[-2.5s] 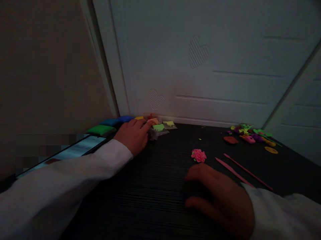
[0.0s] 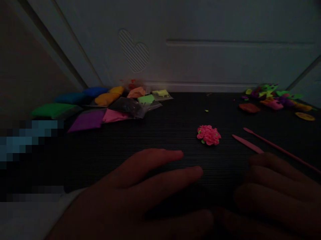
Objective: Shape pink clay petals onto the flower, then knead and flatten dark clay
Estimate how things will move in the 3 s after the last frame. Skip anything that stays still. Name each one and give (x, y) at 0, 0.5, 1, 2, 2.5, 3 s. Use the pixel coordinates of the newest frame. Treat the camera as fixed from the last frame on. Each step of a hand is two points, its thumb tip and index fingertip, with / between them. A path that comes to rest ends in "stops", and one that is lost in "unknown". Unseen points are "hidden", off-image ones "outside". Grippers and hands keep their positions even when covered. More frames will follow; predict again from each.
lump of dark clay: hidden (204, 198) (201, 179) (190, 154) (171, 110) hidden

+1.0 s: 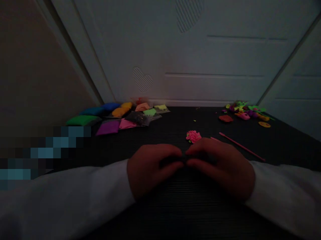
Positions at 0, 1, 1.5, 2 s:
lump of dark clay: (184, 159) (176, 143) (167, 121) hidden
left hand: (181, 165)/(185, 161) (186, 153)/(182, 147) (170, 118)/(174, 115) (190, 127)/(187, 130)
right hand: (191, 163)/(186, 156) (201, 153)/(192, 143) (205, 136)/(200, 125) (179, 169)/(173, 147)

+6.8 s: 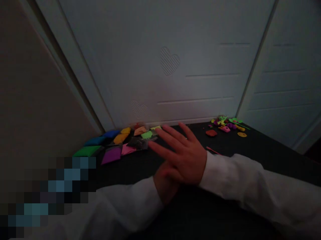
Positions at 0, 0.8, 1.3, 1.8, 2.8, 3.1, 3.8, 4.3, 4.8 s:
lump of dark clay: hidden (176, 165) (176, 171) hidden hidden hidden hidden (175, 176) (172, 177)
left hand: (181, 154)/(187, 153) (184, 169)/(180, 159) (187, 181)/(184, 167) (164, 155)/(171, 152) (155, 145)/(165, 149) (155, 145)/(165, 148) (157, 147)/(167, 149) (170, 165)/(174, 155) (174, 182)/(181, 174)
right hand: (158, 181)/(149, 148) (187, 172)/(173, 158) (186, 178)/(176, 165) (184, 198)/(171, 179) (176, 226)/(163, 190) (175, 224)/(163, 189) (177, 221)/(164, 184) (179, 191)/(170, 174) (186, 167)/(178, 144)

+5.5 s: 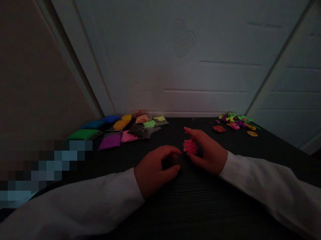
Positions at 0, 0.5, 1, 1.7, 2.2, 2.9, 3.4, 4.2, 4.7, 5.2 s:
lump of dark clay: (174, 161) (174, 159) (173, 159) (177, 161) (180, 167) (166, 156) (167, 153) (165, 158) hidden hidden
pink clay flower: (190, 147) (193, 142) (199, 138) stops
left hand: (179, 168)/(182, 155) (179, 167)/(181, 151) (177, 165)/(181, 151) (180, 168)/(184, 154) (183, 174)/(187, 162) (165, 141)/(165, 136) (167, 143)/(167, 137) stops
right hand: (191, 154)/(184, 129) (196, 149)/(188, 131) (199, 143)/(196, 121) (205, 126)/(204, 116) (189, 136)/(188, 134) (168, 156)/(177, 157) (168, 157)/(177, 160) (167, 162)/(175, 166) (163, 178)/(171, 181) (161, 191)/(168, 195)

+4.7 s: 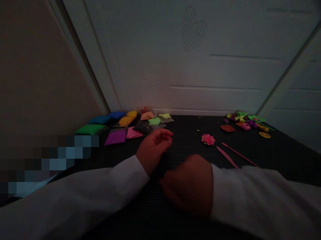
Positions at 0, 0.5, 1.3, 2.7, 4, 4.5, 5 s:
lump of dark clay: hidden hidden (167, 152) (172, 165) stops
left hand: (171, 141)/(172, 135) (172, 141)/(173, 136) (169, 133)/(173, 136) (163, 131)/(167, 131) (166, 131)/(170, 132) (170, 133)/(173, 134) (140, 119)/(146, 113)
right hand: (168, 178)/(176, 181) (166, 191)/(172, 196) (165, 184)/(171, 187) (167, 145)/(178, 148) unknown

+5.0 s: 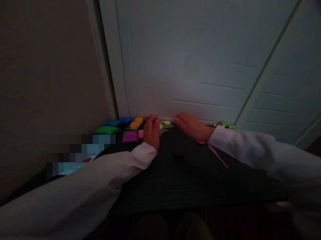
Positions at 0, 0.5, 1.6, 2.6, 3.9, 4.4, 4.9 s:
left hand: (158, 121)/(160, 118) (159, 122)/(162, 120) (155, 122)/(157, 122) (162, 126)/(162, 124) (183, 158)/(182, 153) (177, 156)/(177, 155) (180, 158)/(178, 152)
right hand: (172, 129)/(171, 122) (167, 161)/(164, 145) (162, 185)/(156, 158) (184, 162)/(172, 147) (187, 158)/(176, 144) unknown

